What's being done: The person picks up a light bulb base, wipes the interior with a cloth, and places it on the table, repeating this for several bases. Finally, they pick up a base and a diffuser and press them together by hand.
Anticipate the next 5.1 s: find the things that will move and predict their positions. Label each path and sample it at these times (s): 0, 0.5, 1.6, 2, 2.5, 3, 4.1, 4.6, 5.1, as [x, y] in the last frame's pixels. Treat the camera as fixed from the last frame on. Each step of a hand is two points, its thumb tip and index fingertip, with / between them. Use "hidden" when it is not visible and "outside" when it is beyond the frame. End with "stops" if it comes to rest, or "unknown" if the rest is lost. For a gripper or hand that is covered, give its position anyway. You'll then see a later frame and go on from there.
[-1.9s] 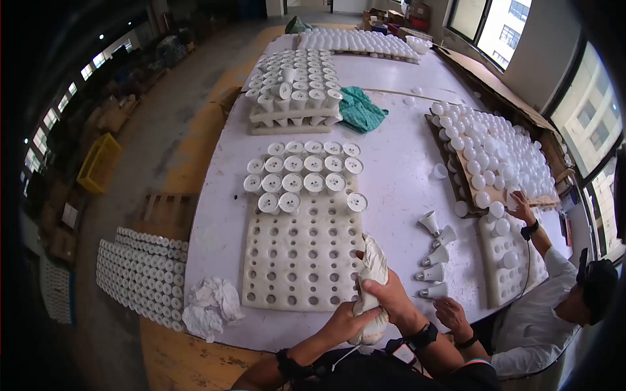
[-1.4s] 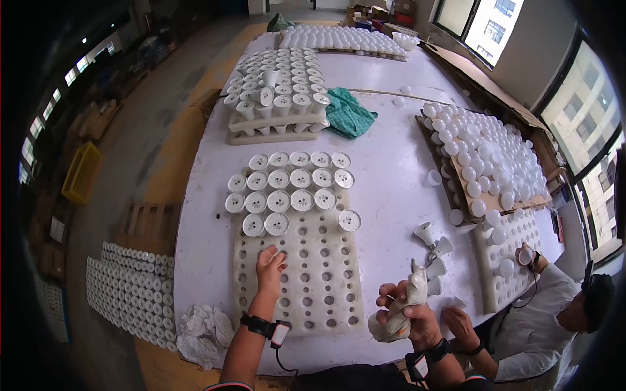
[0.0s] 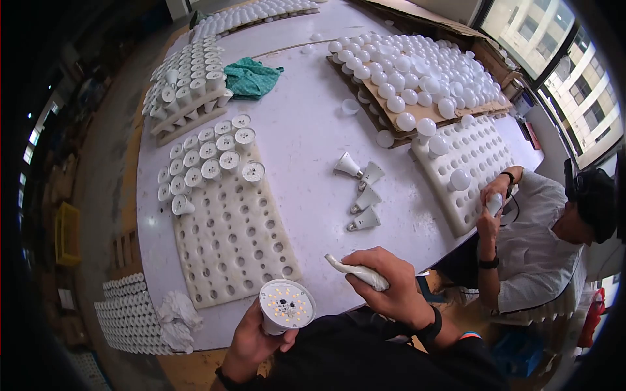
white cloth-like squeeze bag: [362, 275] [334, 307] [322, 313] [327, 311] [332, 310] [335, 312] [343, 251] [294, 253] [322, 295]
white LED bulb base: [285, 306] [288, 312] [293, 320] [292, 316] [289, 315] [289, 318] [365, 213] stops
white LED bulb base: [182, 205] [182, 205] [182, 205] [182, 205] [182, 205] [182, 205] [182, 205] [181, 213] [278, 297]
left hand: [251, 300]/[286, 293] [255, 296]/[292, 300] [254, 301]/[291, 308] [261, 324]/[276, 297] [278, 336]/[265, 304] [274, 334]/[260, 332] [208, 223]/[203, 222] [186, 214]/[185, 212] [245, 286]/[280, 292]
right hand: [348, 279]/[344, 256] [325, 309]/[310, 288] [328, 311]/[308, 293] [329, 312]/[317, 296] [321, 313]/[323, 298] [320, 319]/[323, 305] [333, 254]/[335, 241] [285, 257]/[285, 244] [314, 298]/[297, 272]

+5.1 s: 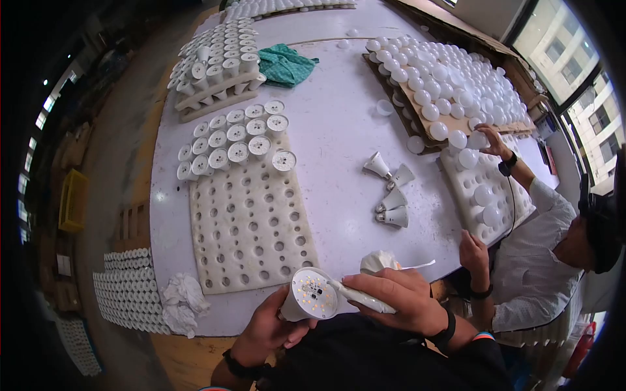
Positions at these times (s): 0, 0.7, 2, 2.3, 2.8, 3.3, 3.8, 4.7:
white cloth-like squeeze bag: [368, 298] [367, 319] [377, 319] [378, 320] [435, 281] [432, 248] [402, 229] [392, 304]
white LED bulb base: [310, 295] [330, 320] [330, 319] [329, 322] [359, 262] [388, 219] stops
white LED bulb base: [284, 161] [284, 161] [284, 161] [284, 161] [284, 161] [284, 161] [281, 161] [352, 306]
left hand: [276, 281]/[313, 290] [299, 298]/[331, 316] [315, 337]/[310, 314] [310, 335]/[304, 327] [337, 267]/[347, 256] [352, 214]/[352, 207] [293, 170]/[281, 162] [310, 288]/[346, 291]
right hand: [355, 300]/[349, 274] [368, 316]/[354, 296] [361, 320]/[371, 306] [360, 326]/[367, 310] [418, 286]/[423, 264] [421, 247]/[421, 235] [390, 232]/[392, 219] [384, 303]/[385, 279]

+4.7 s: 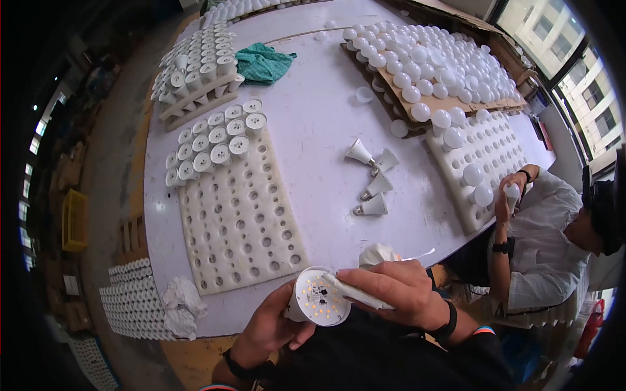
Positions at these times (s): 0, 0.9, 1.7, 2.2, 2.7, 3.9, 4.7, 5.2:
white cloth-like squeeze bag: [360, 294] [350, 311] [358, 304] [362, 309] [385, 293] [375, 220] [369, 229] [363, 277]
white LED bulb base: [319, 297] [321, 315] [317, 305] [314, 310] [301, 285] [361, 218] stops
white LED bulb base: [239, 146] [239, 146] [239, 146] [239, 146] [239, 146] [239, 146] [273, 198] [303, 282]
left hand: [279, 280]/[319, 282] [290, 288]/[320, 312] [286, 318]/[294, 283] [304, 328]/[288, 299] [281, 296]/[276, 262] [261, 177]/[261, 174] [259, 200]/[281, 202] [260, 273]/[303, 274]
right hand: [354, 294]/[346, 268] [355, 309]/[333, 289] [353, 306]/[352, 289] [345, 312]/[357, 298] [363, 304]/[367, 292] [365, 222]/[360, 209] [357, 236]/[353, 218] [353, 281]/[344, 253]

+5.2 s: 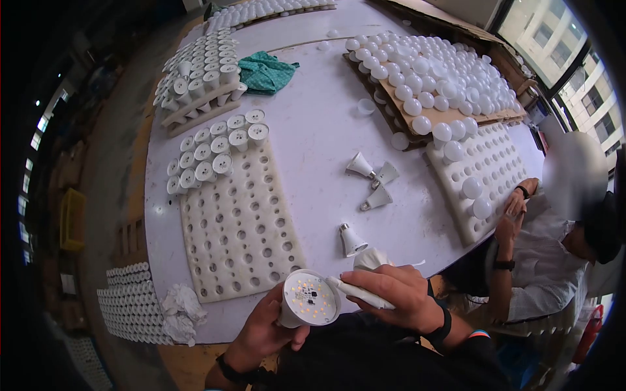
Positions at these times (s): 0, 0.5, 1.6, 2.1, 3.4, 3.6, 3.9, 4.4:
white cloth-like squeeze bag: [364, 293] [351, 315] [352, 312] [355, 314] [407, 290] [419, 285] [425, 271] [405, 277]
white LED bulb base: [308, 299] [319, 319] [318, 317] [311, 315] [334, 261] [360, 246] [383, 222] [383, 222]
white foam tray with holes: [238, 219] [238, 219] [238, 219] [238, 219] [238, 219] [238, 219] [238, 219] [229, 230]
left hand: [264, 287]/[306, 288] [283, 297]/[320, 312] [280, 312]/[305, 293] [298, 336]/[289, 300] [316, 259]/[326, 260] [351, 245]/[355, 242] [324, 220]/[319, 203] [274, 241]/[252, 223]
right hand: [354, 296]/[347, 271] [348, 313]/[336, 296] [354, 311]/[346, 294] [347, 313]/[350, 300] [393, 292]/[392, 277] [405, 289]/[405, 272] [413, 274]/[412, 259] [391, 278]/[386, 266]

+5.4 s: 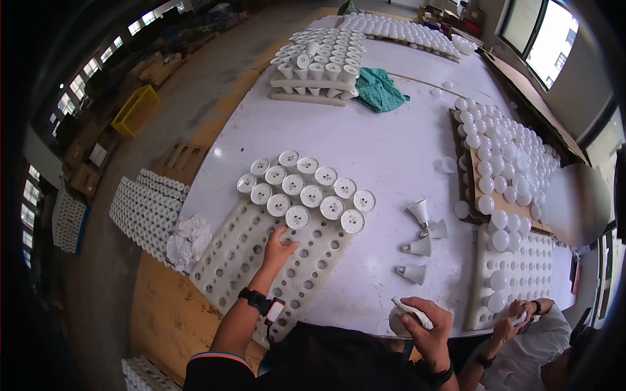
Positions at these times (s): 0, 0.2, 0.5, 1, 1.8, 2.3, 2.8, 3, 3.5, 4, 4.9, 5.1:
white cloth-like squeeze bag: [412, 314] [406, 314] [399, 318] [375, 325] [359, 319] [362, 322] [364, 327] [364, 327] [369, 331] [417, 313] [385, 293] [383, 284]
white LED bulb base: [297, 217] [299, 218] [317, 244] [340, 316] [339, 312] [348, 318] [355, 322] [357, 324] [361, 323] [379, 282] [399, 262] [399, 262]
left hand: [297, 244]/[288, 230] [310, 229]/[300, 216] [322, 259]/[316, 238] [317, 289]/[340, 308] [323, 286]/[335, 311] [318, 297]/[337, 297] [321, 326]/[331, 297] [319, 326]/[328, 301] [316, 319]/[320, 309] [378, 270]/[380, 271] [291, 220]/[279, 210] [297, 213]/[288, 207]
right hand: [401, 314]/[406, 300] [395, 314]/[400, 299] [387, 318]/[394, 302] [370, 322]/[377, 300] [361, 322]/[357, 296] [363, 323]/[365, 307] [359, 325]/[365, 315] [357, 328]/[366, 319] [358, 332]/[367, 324] [418, 308]/[417, 300] [378, 290]/[379, 279] [374, 283]/[377, 271]

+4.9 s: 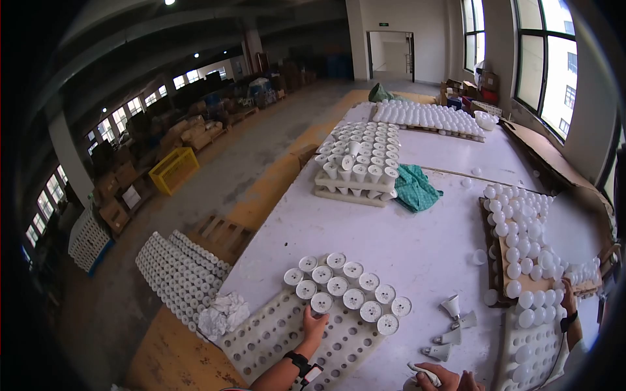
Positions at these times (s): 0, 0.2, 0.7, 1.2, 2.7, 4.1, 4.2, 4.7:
white cloth-like squeeze bag: [425, 375] [424, 368] [419, 374] outside outside outside outside outside
white LED bulb base: [321, 303] [322, 300] [348, 333] [396, 381] outside [433, 368] [433, 369] [450, 358]
left hand: [327, 314]/[315, 304] [333, 308]/[325, 302] [330, 324]/[351, 330] [362, 367]/[381, 375] [368, 383]/[384, 379] [398, 363]/[405, 362] [408, 364]/[411, 363] [332, 350]/[329, 336]
right hand: [419, 374]/[421, 364] [416, 367]/[419, 357] [415, 373]/[416, 363] outside/[430, 379] outside/[417, 385] outside/[445, 385] outside/[449, 388] outside

